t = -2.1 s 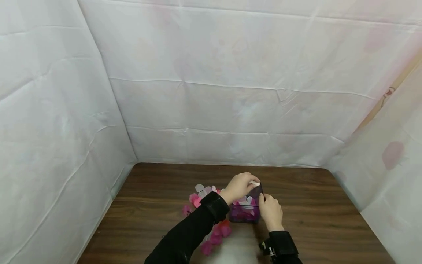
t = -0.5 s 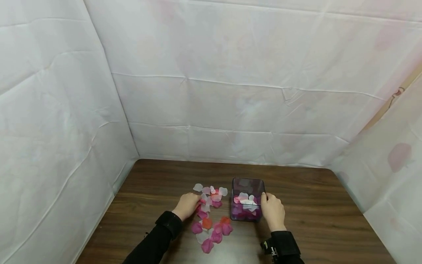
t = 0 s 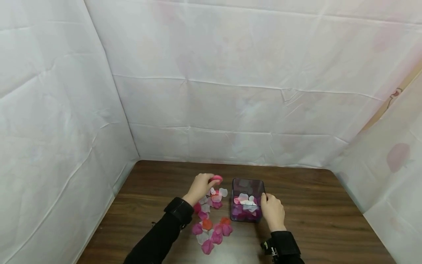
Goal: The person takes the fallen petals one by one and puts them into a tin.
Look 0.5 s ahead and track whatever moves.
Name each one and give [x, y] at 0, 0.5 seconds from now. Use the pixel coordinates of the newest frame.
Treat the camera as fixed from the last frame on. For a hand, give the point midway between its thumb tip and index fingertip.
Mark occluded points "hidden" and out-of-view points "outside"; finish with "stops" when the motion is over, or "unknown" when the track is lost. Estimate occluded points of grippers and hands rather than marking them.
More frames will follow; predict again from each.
bright pink petal: [218, 178] [249, 179]
left hand: [218, 184] [247, 182]

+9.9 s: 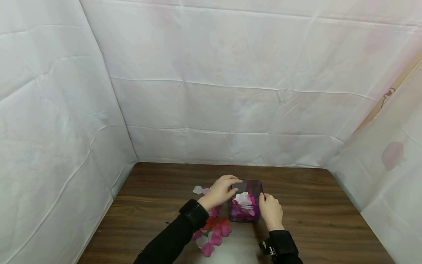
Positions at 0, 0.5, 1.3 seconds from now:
orange-red petal: [207, 226] [207, 226] [204, 210]
left hand: [239, 188] [208, 217] [204, 205]

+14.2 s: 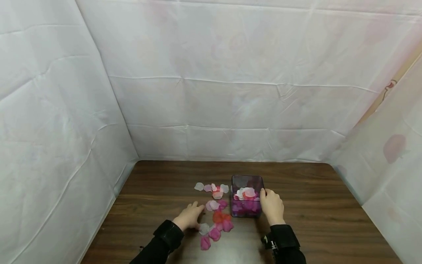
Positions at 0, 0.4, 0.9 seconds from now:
translucent white petal: [204, 229] [204, 222] [208, 206]

